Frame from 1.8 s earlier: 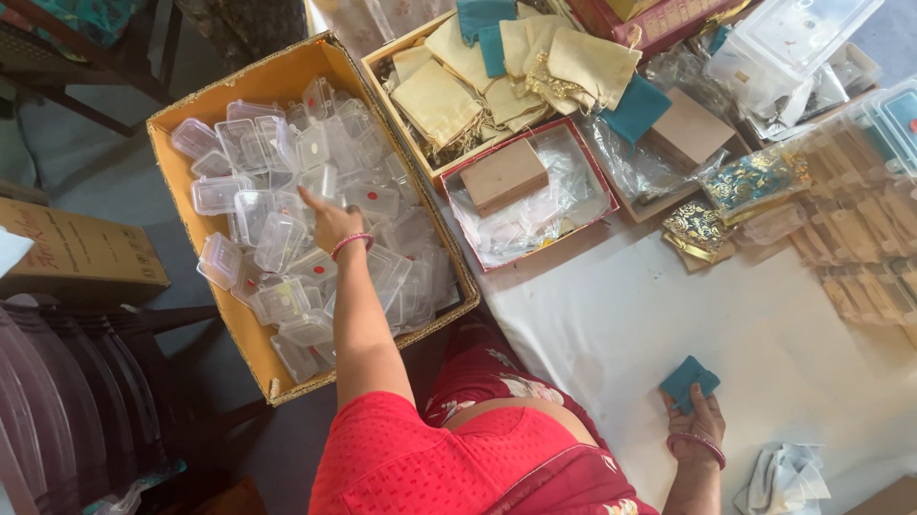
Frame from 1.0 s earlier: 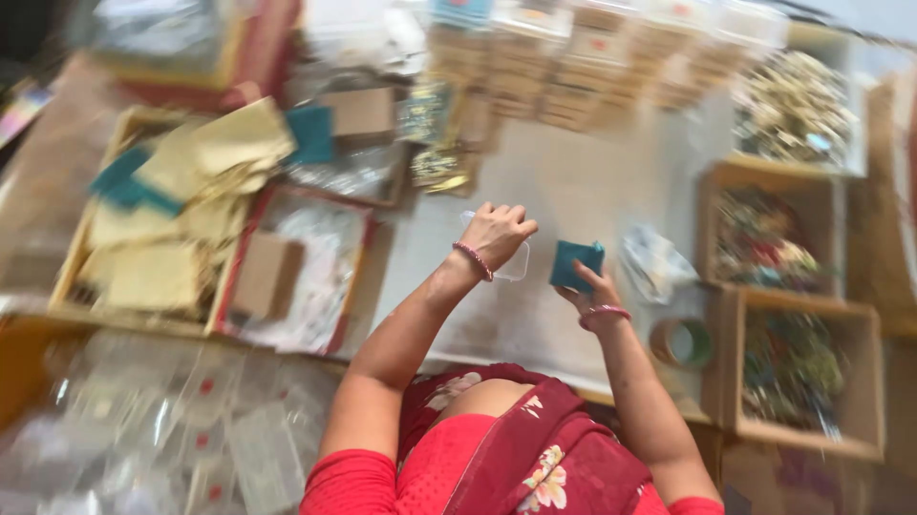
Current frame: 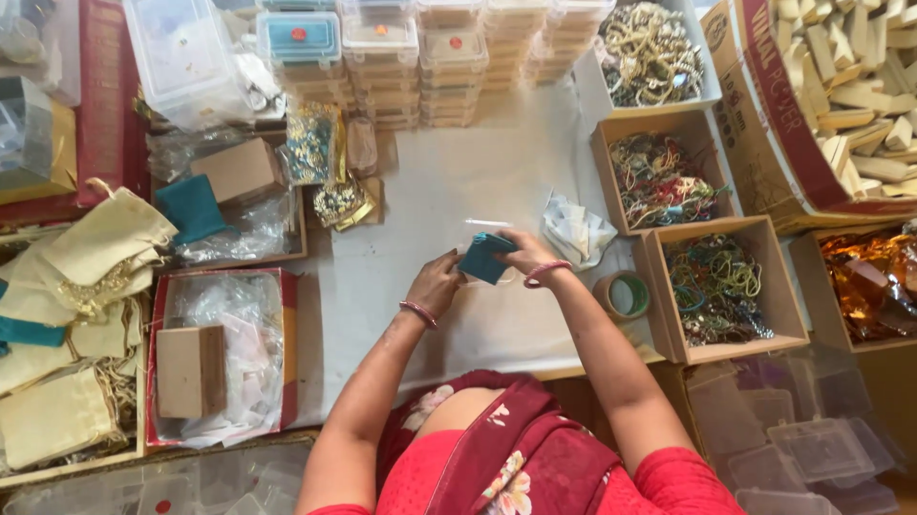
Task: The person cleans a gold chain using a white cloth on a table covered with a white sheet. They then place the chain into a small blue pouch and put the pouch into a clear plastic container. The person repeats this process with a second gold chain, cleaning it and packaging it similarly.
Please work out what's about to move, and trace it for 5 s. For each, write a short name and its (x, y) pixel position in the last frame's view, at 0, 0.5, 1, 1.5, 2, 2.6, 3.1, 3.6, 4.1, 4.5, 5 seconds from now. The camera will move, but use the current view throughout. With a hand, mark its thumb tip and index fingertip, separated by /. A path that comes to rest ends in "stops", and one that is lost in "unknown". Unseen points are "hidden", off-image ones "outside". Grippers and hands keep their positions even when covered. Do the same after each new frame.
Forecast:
small teal pouch: (486, 257) (471, 264) (481, 274) (478, 282) (483, 282) (480, 277) (475, 278) (479, 283) (476, 264) (468, 41) (443, 14)
small clear plastic container: (489, 255) (483, 257) (485, 265) (482, 271) (485, 272) (483, 269) (475, 279) (479, 284) (476, 268) (471, 47) (444, 19)
left hand: (457, 283)/(462, 281) (468, 278)/(460, 270) (479, 295)/(465, 282) (471, 287)/(465, 279) (472, 289)/(467, 253) (466, 298)/(460, 287) (470, 323)/(471, 287) (466, 299)/(468, 286) (456, 275)/(466, 250) (442, 269)/(422, 227) (429, 280)/(425, 259)
right hand: (495, 254)/(494, 247) (488, 266)/(480, 258) (489, 282)/(484, 270) (489, 289)/(483, 284) (491, 287)/(496, 275) (505, 300)/(496, 297) (484, 318)/(482, 296) (492, 309)/(488, 290) (494, 272)/(484, 246) (492, 73)/(495, 43) (462, 67)/(471, 8)

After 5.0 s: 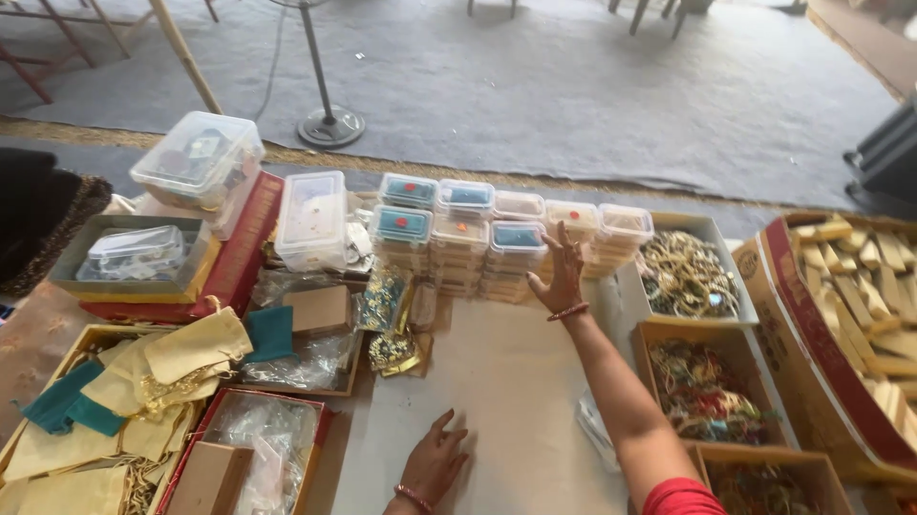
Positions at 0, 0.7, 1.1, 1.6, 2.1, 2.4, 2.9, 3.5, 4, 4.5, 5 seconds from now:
gold chain: hidden hidden hidden (915, 509) (775, 509) (858, 485) (802, 476) (739, 466) (486, 431) (496, 422) (486, 428)
white cloth: (595, 429) (595, 429) (595, 429) (595, 429) (595, 429) (595, 429) (595, 429) (595, 429) (599, 413) (446, 416) (533, 392)
left hand: (464, 458)/(464, 434) (436, 419)/(429, 407) (408, 404)/(402, 410) (411, 412)/(405, 410) (418, 415)/(411, 411) (414, 418)/(405, 411) (415, 422)/(403, 412) (452, 419)/(447, 402) (426, 429)/(420, 419) (435, 435)/(420, 420) (449, 433)/(428, 420)
right hand: (529, 274)/(543, 236) (858, 506)/(867, 495) (768, 509)/(787, 487) outside outside (910, 497)/(916, 496) (735, 486)/(732, 482) (753, 454)/(757, 450) (591, 422)/(596, 406) (459, 447)/(446, 433) (542, 419)/(531, 399)

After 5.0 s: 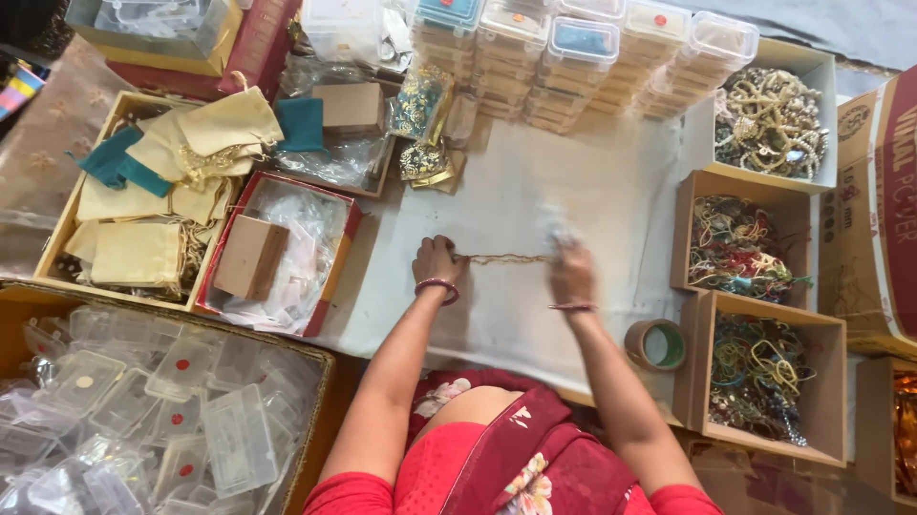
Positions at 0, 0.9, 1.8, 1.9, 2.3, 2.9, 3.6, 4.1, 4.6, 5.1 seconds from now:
gold chain: (504, 259) (485, 262) (496, 263) (524, 264) (512, 266) (509, 263) (520, 254) (502, 260) (513, 262) (502, 264)
white cloth: (557, 230) (522, 251) (510, 239) (476, 247) (592, 241) (617, 253) (625, 262) (538, 230) (571, 253) (541, 251)
left hand: (468, 259)/(449, 245) (459, 260)/(448, 256) (467, 261)/(452, 254) (461, 264)/(451, 253) (463, 264)/(453, 259) (461, 262)/(452, 259) (468, 255)/(469, 252) (465, 280)/(463, 266) (462, 271)/(464, 264) (457, 271)/(461, 266)
right hand: (561, 257)/(554, 237) (521, 269)/(517, 258) (518, 264)/(510, 245) (492, 278)/(478, 259) (590, 265)/(587, 237) (613, 271)/(600, 245) (573, 263)/(565, 260) (547, 249)/(539, 229) (582, 283)/(564, 257) (549, 276)/(531, 250)

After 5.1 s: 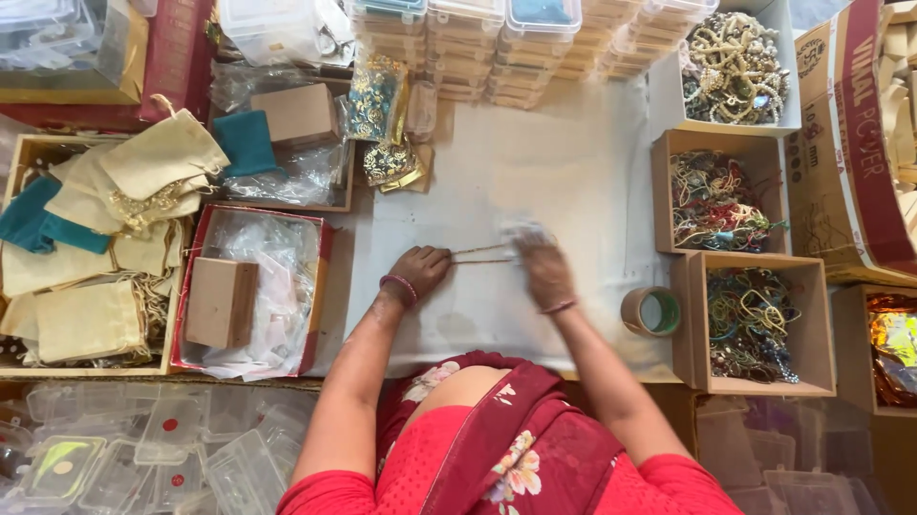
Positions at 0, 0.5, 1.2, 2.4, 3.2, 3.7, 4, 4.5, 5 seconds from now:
gold chain: (489, 255) (520, 251) (526, 248) (503, 243) (499, 245) (503, 254) (489, 251) (503, 249) (500, 252)
white cloth: (527, 236) (462, 246) (473, 238) (581, 306) (588, 235) (593, 354) (525, 257) (563, 230) (599, 236)
right hand: (538, 260)/(517, 237) (477, 275)/(455, 250) (485, 264)/(465, 239) (587, 334)/(581, 325) (574, 253)/(565, 234) (585, 367)/(585, 365) (502, 276)/(492, 259) (565, 242)/(562, 233) (601, 251)/(593, 241)

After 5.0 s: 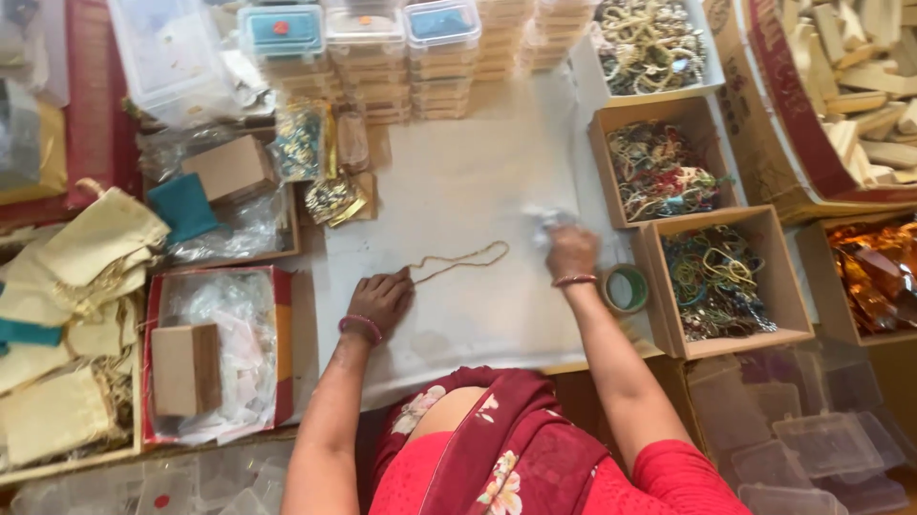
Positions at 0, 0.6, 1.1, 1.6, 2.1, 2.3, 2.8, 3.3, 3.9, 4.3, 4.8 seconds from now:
gold chain: (457, 263) (460, 248) (467, 267) (478, 260) (457, 266) (473, 257) (467, 256) (447, 262) (465, 255) (497, 245) (468, 251)
white cloth: (552, 226) (565, 229) (509, 219) (544, 228) (490, 243) (528, 220) (522, 232) (482, 246) (502, 246) (430, 245) (508, 215)
left hand: (408, 295)/(409, 284) (407, 262)/(405, 255) (418, 297)/(422, 276) (418, 286)/(421, 276) (416, 289)/(420, 277) (417, 287)/(421, 276) (412, 284)/(417, 272) (410, 284)/(416, 269) (441, 251)/(434, 246) (420, 268)/(411, 252) (427, 259)/(418, 249)
right hand: (557, 241)/(548, 232) (516, 230)/(509, 230) (521, 240)/(511, 227) (554, 247)/(532, 230) (516, 268)/(488, 249) (537, 250)/(518, 225) (537, 256)/(510, 236) (502, 267)/(474, 250) (514, 268)/(498, 253) (455, 261)/(438, 244) (520, 241)/(509, 225)

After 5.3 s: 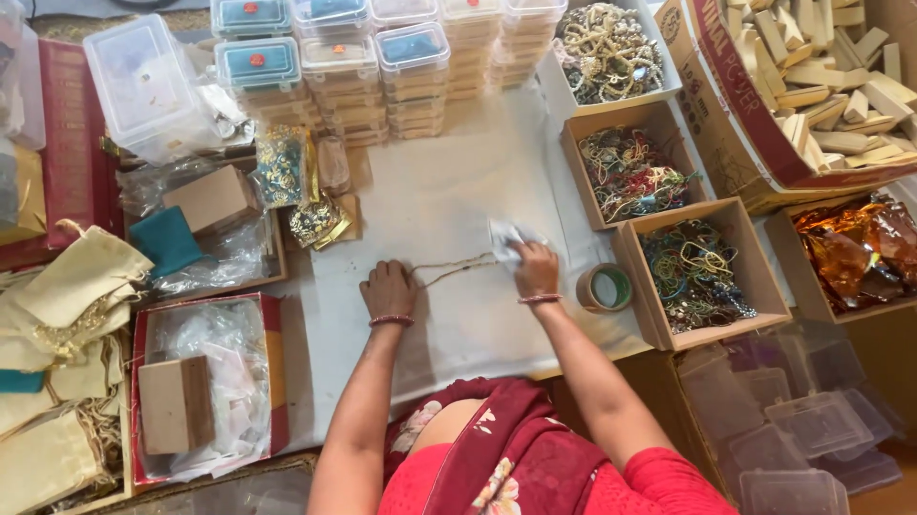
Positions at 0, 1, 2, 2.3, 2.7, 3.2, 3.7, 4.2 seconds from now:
gold chain: (458, 266) (442, 271) (438, 274) (436, 277) (442, 272) (436, 274) (490, 258) (448, 275)
white cloth: (513, 242) (471, 258) (459, 239) (475, 252) (531, 227) (536, 266) (556, 259) (439, 271)
left hand: (409, 274)/(400, 271) (408, 272)/(404, 268) (407, 277)/(390, 274) (400, 285)/(386, 286) (468, 277)/(465, 271) (495, 257)/(491, 250) (468, 249)/(468, 245) (399, 276)/(392, 274)
right hand: (517, 263)/(505, 252) (489, 273)/(466, 264) (473, 266)/(457, 251) (494, 270)/(473, 259) (534, 255)/(526, 236) (530, 295)/(529, 274) (549, 287)/(546, 266) (450, 288)/(428, 276)

